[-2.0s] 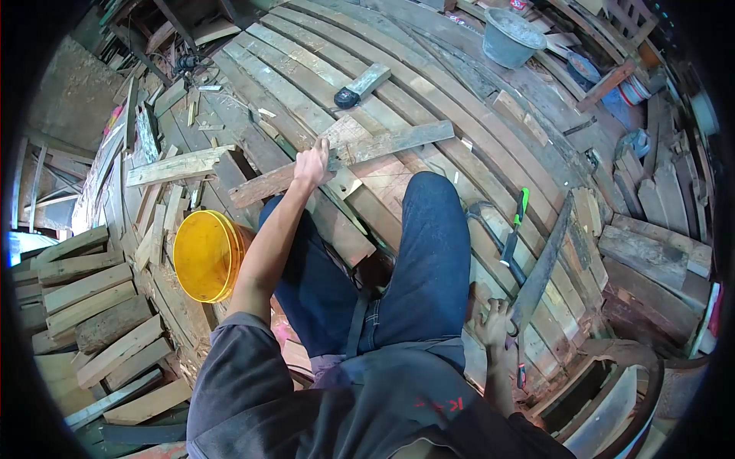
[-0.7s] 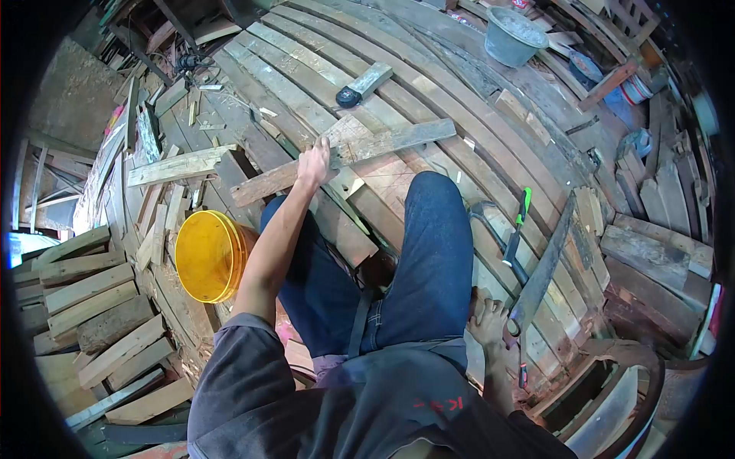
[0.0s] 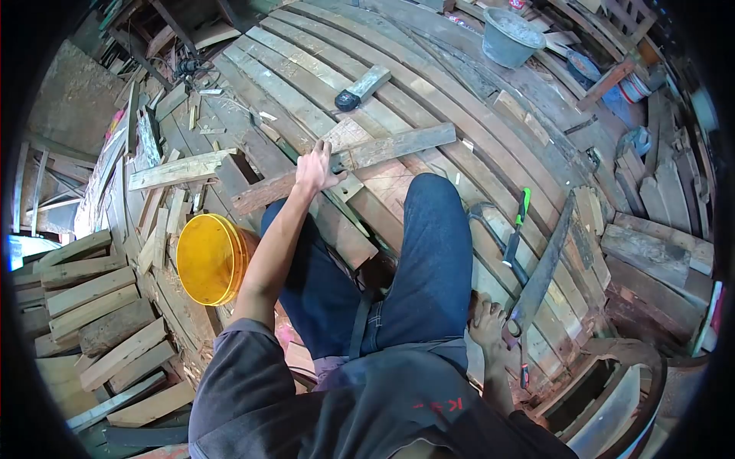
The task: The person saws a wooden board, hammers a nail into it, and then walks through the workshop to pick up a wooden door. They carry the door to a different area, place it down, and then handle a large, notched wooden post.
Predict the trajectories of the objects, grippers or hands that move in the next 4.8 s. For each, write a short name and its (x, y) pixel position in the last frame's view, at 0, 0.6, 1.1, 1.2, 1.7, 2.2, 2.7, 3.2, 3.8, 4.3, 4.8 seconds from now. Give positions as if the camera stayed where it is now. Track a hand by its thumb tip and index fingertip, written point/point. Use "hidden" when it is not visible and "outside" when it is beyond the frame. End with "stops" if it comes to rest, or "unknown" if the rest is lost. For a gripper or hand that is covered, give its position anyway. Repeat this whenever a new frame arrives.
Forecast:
long weathered wooden board: (345, 161) (347, 169) (349, 170) (352, 168) (361, 170) (343, 172) (339, 173) (338, 174) (329, 177) (326, 178) (321, 181)
claw hammer with black handle: (497, 240) (497, 240) (497, 240) (497, 240) (497, 240) (500, 239) (507, 239) (527, 194) (498, 179) (392, 212) (398, 215)
left hand: (343, 175)/(325, 143) (360, 182)/(366, 152) (365, 181)/(377, 154) (365, 182)/(378, 155) (357, 178)/(344, 144) (342, 183)/(331, 165) (342, 182)/(334, 162) (342, 183)/(333, 163) (342, 187)/(330, 165) (343, 180)/(331, 164) (253, 141)/(278, 160)
right hand: (474, 322)/(488, 303) (473, 321)/(487, 302) (475, 320)/(488, 302) (476, 319)/(489, 301) (493, 262)/(501, 248) (491, 238)/(498, 234) (500, 233)/(506, 226) (526, 190)/(532, 191) (486, 174)/(489, 181) (381, 204)/(387, 216) (384, 209)/(390, 216)

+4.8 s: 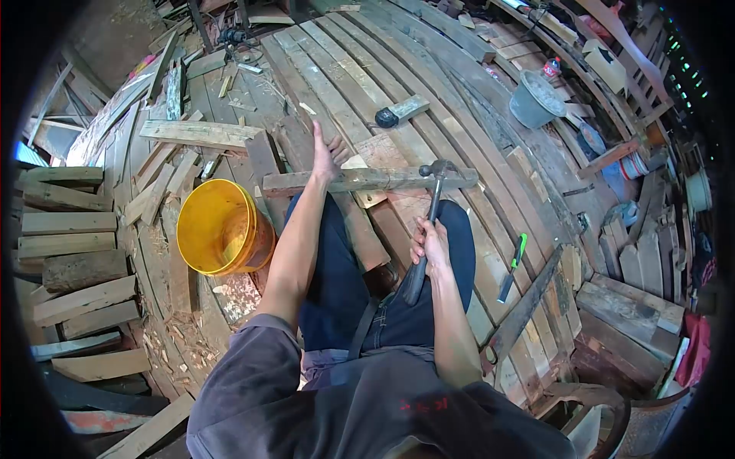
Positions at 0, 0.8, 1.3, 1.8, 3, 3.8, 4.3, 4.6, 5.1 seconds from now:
long weathered wooden board: (370, 179) (376, 179) (377, 178) (377, 178) (380, 179) (380, 179) (381, 180) (381, 185) (388, 184)
claw hammer with black handle: (430, 226) (421, 216) (423, 210) (420, 209) (422, 218) (428, 215) (423, 216) (430, 220) (438, 217)
left hand: (313, 122)/(329, 149) (372, 189)/(358, 172) (375, 186)/(364, 169) (371, 190)/(361, 171) (377, 193)/(367, 174) (374, 190)/(364, 173) (377, 190)/(368, 169) (368, 193)/(366, 175) (402, 201)/(417, 181)
right hand: (420, 218)/(423, 226) (425, 196)/(415, 218) (427, 191)/(419, 214) (420, 190)/(412, 211) (424, 205)/(414, 226) (429, 194)/(420, 217) (428, 194)/(421, 215) (438, 201)/(425, 223) (448, 198)/(433, 214)

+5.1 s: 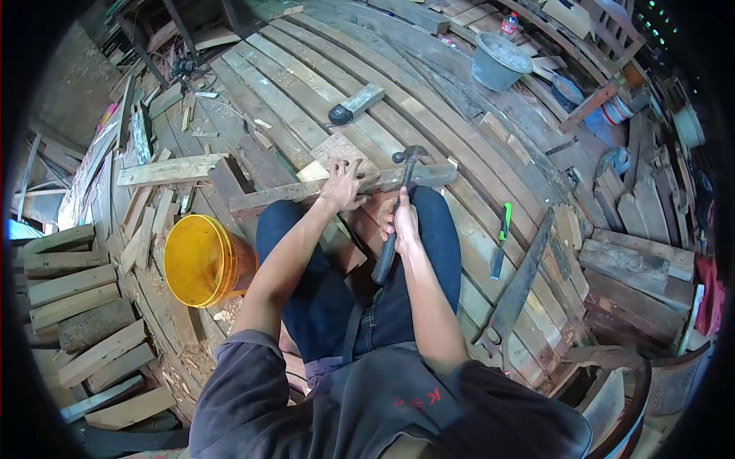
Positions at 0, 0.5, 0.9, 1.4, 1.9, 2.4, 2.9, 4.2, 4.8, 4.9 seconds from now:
claw hammer with black handle: (399, 210) (416, 207) (414, 206) (392, 216) (395, 229) (382, 238) (384, 243) (361, 241) (435, 205) (471, 210)
left hand: (364, 198)/(375, 174) (368, 199)/(378, 177) (365, 199)/(374, 176) (367, 200)/(374, 176) (367, 202)/(372, 179) (298, 145)/(295, 167) (274, 142)/(285, 163) (306, 148)/(297, 163) (305, 156)/(298, 157) (301, 157)/(297, 156)
right hand: (406, 187)/(393, 208) (402, 187)/(393, 208) (398, 188)/(391, 208) (390, 190)/(382, 204) (387, 194)/(388, 207) (386, 192)/(391, 206) (386, 196)/(391, 209) (377, 200)/(381, 209) (451, 181)/(451, 196) (477, 194)/(477, 208)

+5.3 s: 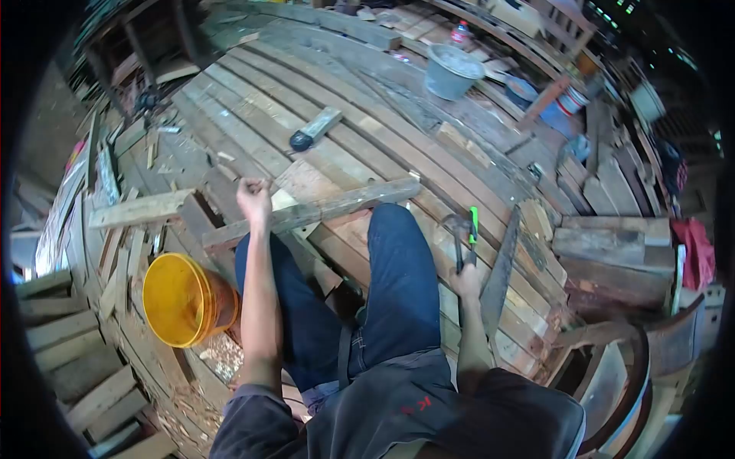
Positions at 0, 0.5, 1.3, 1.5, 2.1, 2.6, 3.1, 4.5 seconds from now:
claw hammer with black handle: (461, 258) (434, 256) (432, 261) stops
left hand: (268, 179)/(260, 184) (275, 185)/(264, 184) (306, 223)/(296, 213) (285, 218)/(273, 209) (214, 308)/(211, 319) (176, 193)/(200, 212) (205, 196)/(226, 230) (679, 247)/(668, 267)
right hand: (453, 267)/(461, 271) (438, 261)/(444, 264) (438, 279)/(445, 275) (470, 273)/(475, 274) (576, 424)/(552, 428) (620, 417)/(605, 418) (627, 436)/(610, 443) (649, 127)/(656, 136)

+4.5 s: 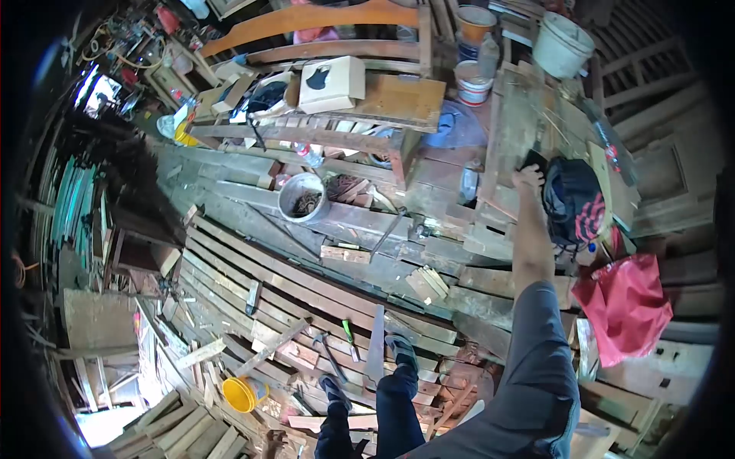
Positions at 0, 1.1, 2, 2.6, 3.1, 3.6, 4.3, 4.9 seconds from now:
left hand: (280, 430)/(284, 431) (278, 432)/(282, 432) (281, 431)/(288, 428) outside outside outside outside outside
right hand: (514, 170)/(538, 166) (422, 345)/(440, 334) (442, 316)/(443, 324) (331, 343)/(336, 349) (224, 384)/(229, 382) (215, 370)/(220, 372) (227, 455)/(229, 455) outside

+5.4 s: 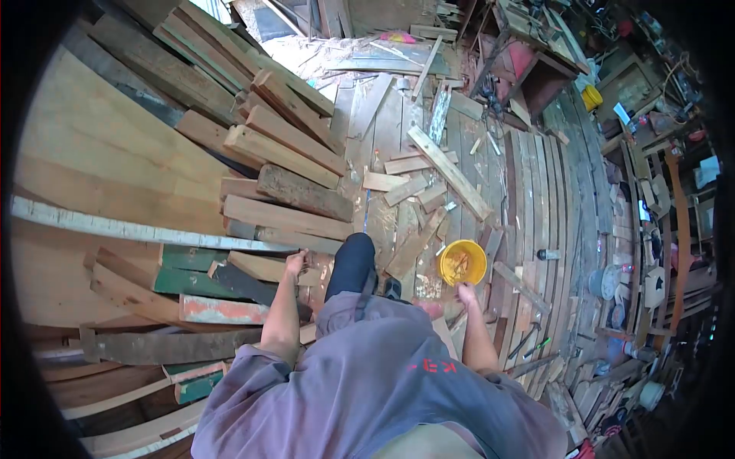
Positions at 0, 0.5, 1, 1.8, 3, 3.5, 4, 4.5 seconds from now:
left hand: (307, 250)/(308, 257) (321, 168)/(321, 178) (316, 97)/(315, 103) outside (255, 11)/(257, 9) (252, 19)/(253, 18) (220, 11)/(220, 12) (186, 4)/(183, 4)
right hand: (456, 283)/(455, 285) (457, 197)/(457, 201) (441, 131)/(438, 134) outside outside outside/(274, 1) outside (236, 5)/(235, 6)

